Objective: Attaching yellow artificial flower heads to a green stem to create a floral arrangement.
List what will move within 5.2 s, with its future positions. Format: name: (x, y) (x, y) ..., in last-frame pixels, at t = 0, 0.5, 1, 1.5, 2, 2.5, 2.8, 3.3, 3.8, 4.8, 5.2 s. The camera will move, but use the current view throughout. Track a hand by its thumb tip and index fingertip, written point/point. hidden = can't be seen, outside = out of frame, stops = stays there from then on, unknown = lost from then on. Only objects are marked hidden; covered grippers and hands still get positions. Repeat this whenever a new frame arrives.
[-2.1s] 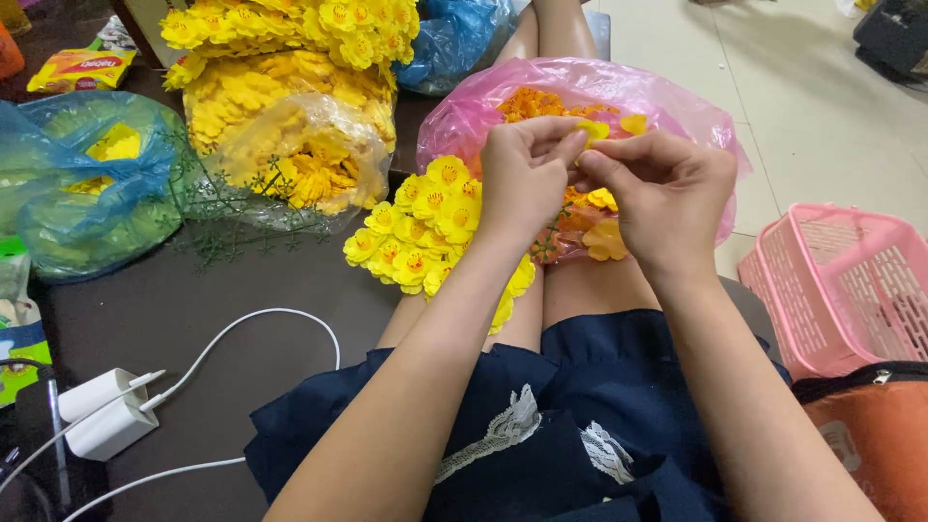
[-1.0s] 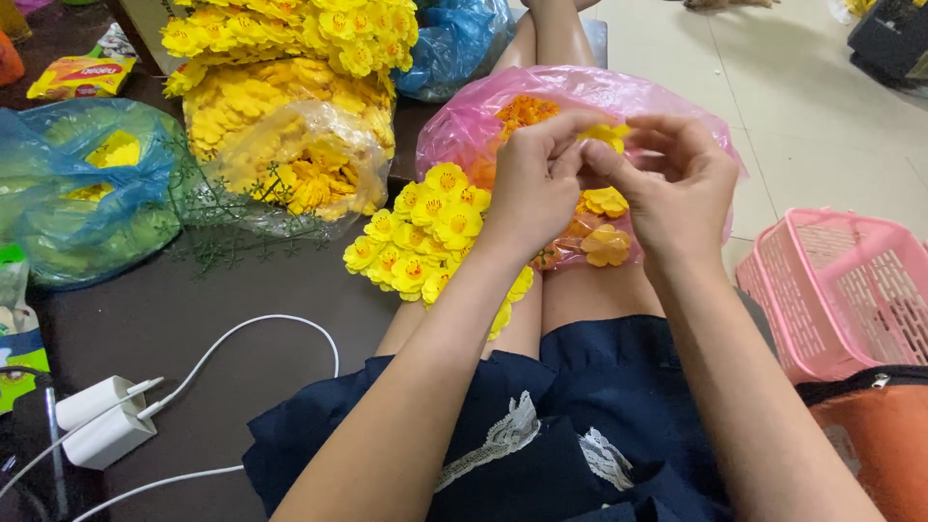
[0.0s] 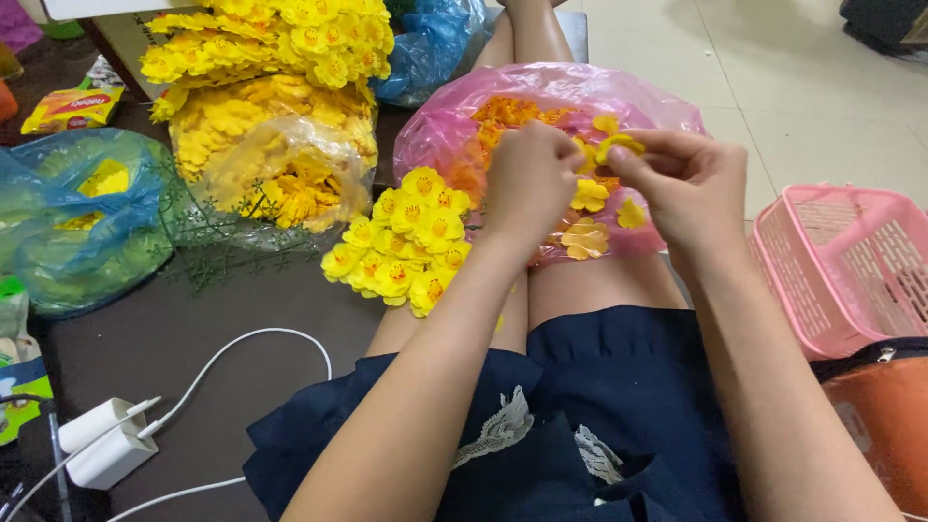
yellow artificial flower head: (619, 146) (573, 134) (581, 155) (585, 161) (585, 161) (585, 165) (593, 160) (611, 165) (555, 150) (585, 139) (544, 151)
yellow fabric petal layer: hidden hidden hidden hidden hidden hidden (570, 186) (541, 169) (530, 154) hidden hidden
left hand: (581, 160)/(582, 161) (561, 143)/(538, 137) (547, 136)/(555, 170) (566, 162)/(558, 177) (564, 160)/(561, 174) (569, 167)/(570, 191) (571, 164)/(565, 187) (517, 152)/(518, 171) (531, 149)/(535, 164) (559, 153)/(555, 143) (528, 134)/(525, 132)
right hand: (602, 148)/(616, 126) (536, 162)/(571, 111) (553, 188)/(575, 142) (556, 196)/(579, 147) (558, 197)/(577, 147) (552, 202)/(573, 154) (578, 179)/(592, 146) (608, 180)/(619, 150) (547, 174)/(559, 125) (550, 157)/(589, 125) (517, 163)/(538, 127)

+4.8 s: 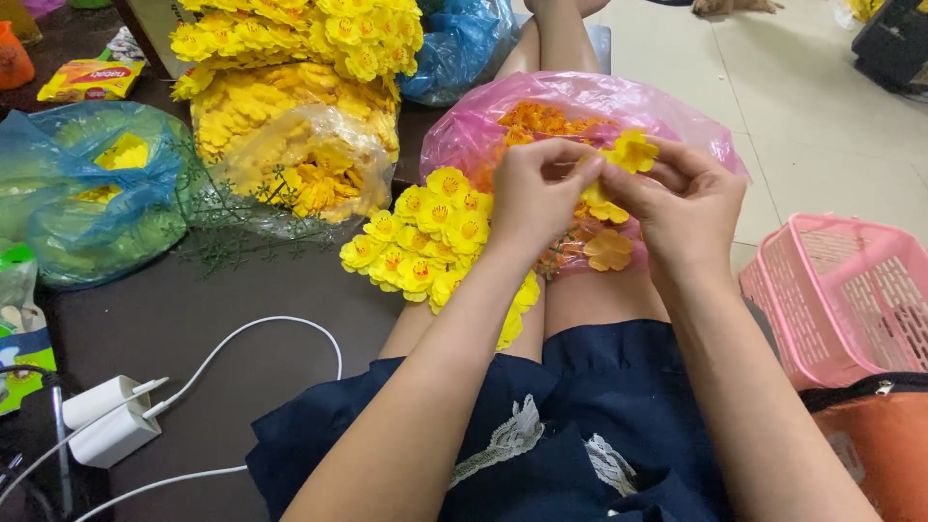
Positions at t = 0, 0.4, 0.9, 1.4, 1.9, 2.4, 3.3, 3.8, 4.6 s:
yellow artificial flower head: (631, 151) (592, 159) (602, 153) (602, 153) (620, 151) (652, 163) (628, 154) (651, 151) (644, 151)
left hand: (604, 162)/(600, 153) (575, 141)/(571, 139) (593, 137)/(596, 133) (598, 137)/(601, 130) (586, 151)/(593, 120) (555, 216)/(556, 192) (597, 153)/(568, 144) (610, 149)/(585, 136) (596, 145)/(580, 135)
right hand: (595, 166)/(635, 138) (566, 170)/(589, 135) (595, 167)/(603, 150) (601, 162)/(609, 149) (595, 148)/(608, 134) (637, 149)/(643, 145) (588, 163)/(614, 133) (614, 160)/(639, 133) (600, 168)/(633, 128)

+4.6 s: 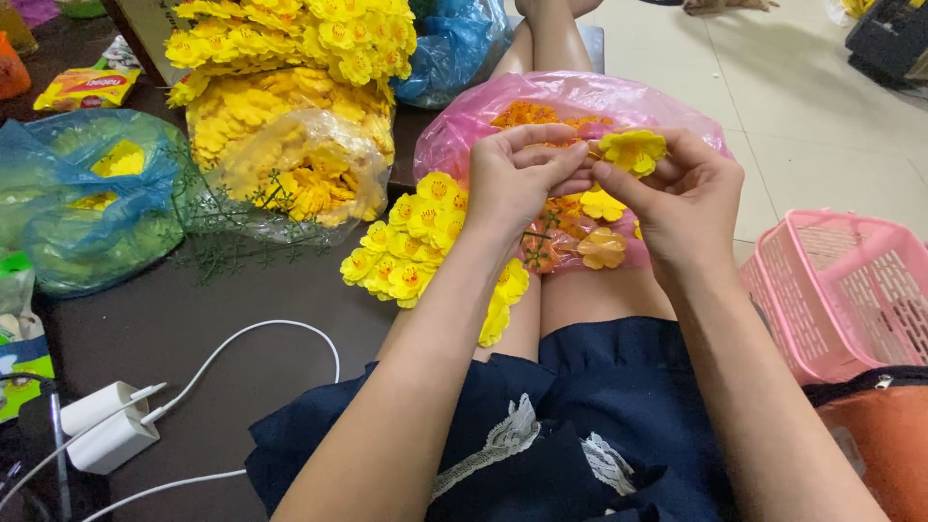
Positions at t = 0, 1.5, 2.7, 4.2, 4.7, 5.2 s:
yellow artificial flower head: (632, 149) (647, 146) (658, 163) (589, 156) (588, 160) (595, 154)
yellow fabric petal layer: hidden (574, 165) (609, 163) (561, 140) hidden hidden
left hand: (585, 144)/(569, 135) (578, 141)/(567, 135) (592, 165)/(599, 144) (552, 125)/(549, 125) (582, 133)/(584, 132) (590, 143)/(592, 142)
right hand: (590, 167)/(622, 126) (601, 152)/(627, 130) (600, 161)/(636, 143) (563, 169)/(584, 143) (582, 169)/(594, 150) (580, 170)/(594, 154)

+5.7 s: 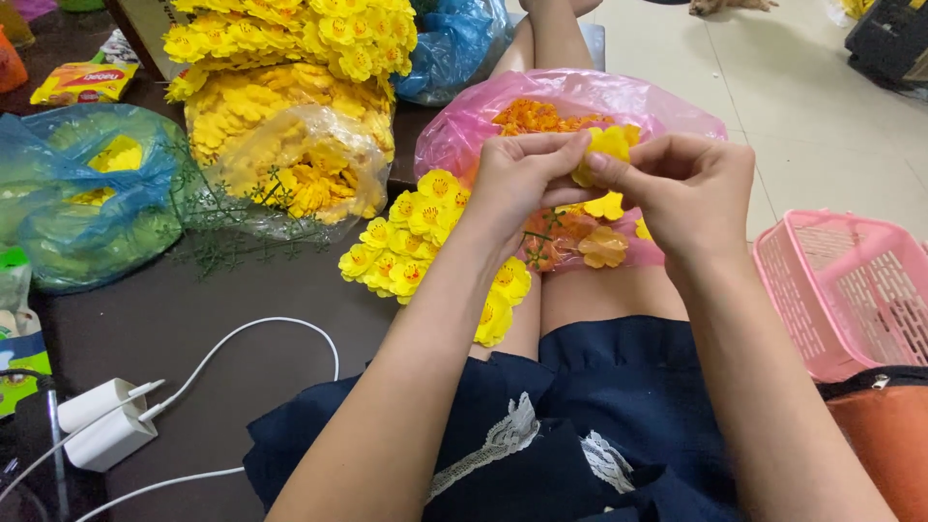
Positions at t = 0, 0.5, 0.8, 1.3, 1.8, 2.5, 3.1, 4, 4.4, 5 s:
yellow artificial flower head: (605, 154) (600, 156) (595, 152) (518, 184) (516, 212) (515, 226) stops
green stem with yellow flowers: (428, 251) (428, 251) (428, 251) (447, 270) (459, 275) (464, 280) (463, 280) (455, 280) (451, 282) (447, 282)
left hand: (590, 138)/(599, 138) (575, 132)/(585, 136) (494, 176)/(502, 184) (463, 219)/(475, 205) (496, 212)/(515, 208) (498, 216)/(512, 202) (498, 215)/(517, 199) (494, 223)/(515, 207) (494, 219)/(509, 213) (497, 214)/(507, 212)
right hand: (585, 156)/(616, 178) (583, 159)/(587, 146) (576, 151)/(581, 143) (501, 203)/(506, 176) (503, 228)/(509, 190) (501, 228)/(519, 224) (511, 222)/(529, 223) (539, 159)/(548, 161) (544, 174)/(529, 163) (525, 175)/(520, 172)

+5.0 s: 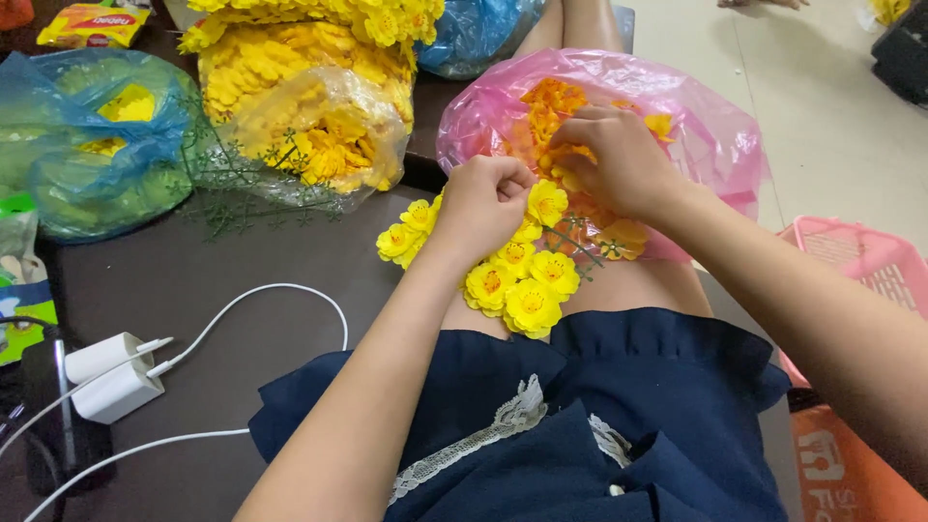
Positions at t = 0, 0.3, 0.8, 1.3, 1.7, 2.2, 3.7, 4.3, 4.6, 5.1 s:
yellow artificial flower head: (547, 203) (553, 200) (572, 202) (563, 198) stops
green stem with yellow flowers: (483, 255) (490, 253) (512, 255) (529, 232) stops
yellow fabric petal piece: hidden hidden (595, 172) (595, 172) hidden hidden (652, 181) (649, 190) stops
left hand: (529, 192)/(539, 190) (531, 191)/(543, 189) (537, 193)/(551, 191) (541, 192)/(558, 180) (606, 145)/(615, 151) (634, 146)/(631, 151) (642, 173)/(612, 148) (634, 178)/(607, 153) (640, 175)/(616, 152) (663, 188)/(646, 159)
right hand: (559, 154)/(553, 151) (608, 133)/(590, 123) (693, 154)/(691, 142) (692, 185)/(701, 176) (703, 195)/(709, 191) (719, 193)/(727, 182) (698, 200)/(718, 184) (682, 198)/(685, 184) (669, 194)/(661, 187) (671, 197)/(659, 198)

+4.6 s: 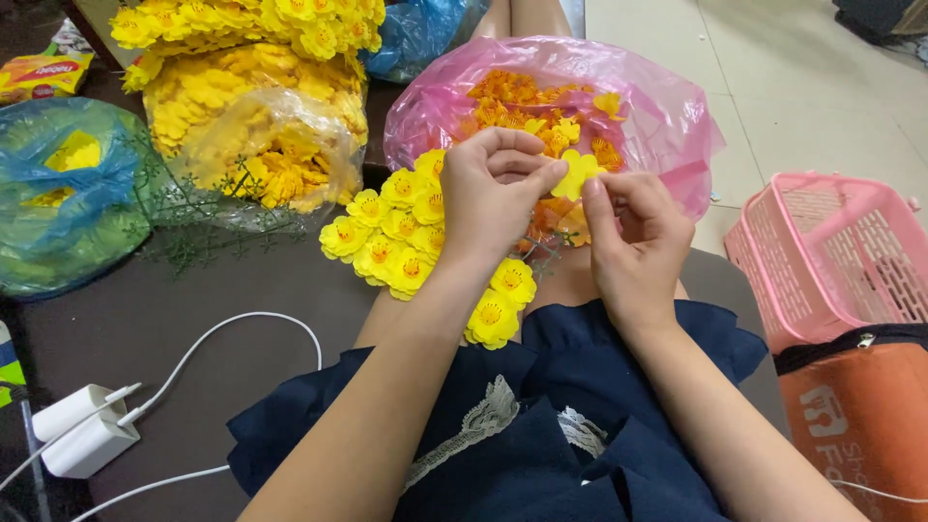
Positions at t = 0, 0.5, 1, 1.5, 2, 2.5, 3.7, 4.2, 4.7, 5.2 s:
left hand: (564, 164)/(540, 143) (588, 175)/(568, 147) (586, 176)/(586, 152) (471, 260)/(469, 235) (367, 329)/(382, 337) (428, 318)/(447, 315) (550, 181)/(559, 183) (551, 184)/(557, 170) (553, 186)/(569, 174) (552, 187)/(569, 176)
right hand: (596, 179)/(588, 173) (598, 182)/(587, 184) (581, 191)/(586, 185) (574, 194)/(581, 189) (577, 191)/(582, 183) (573, 194)/(578, 187) (566, 209)/(564, 193) (561, 210)/(561, 203) (567, 200)/(570, 199) (566, 197)/(576, 193)

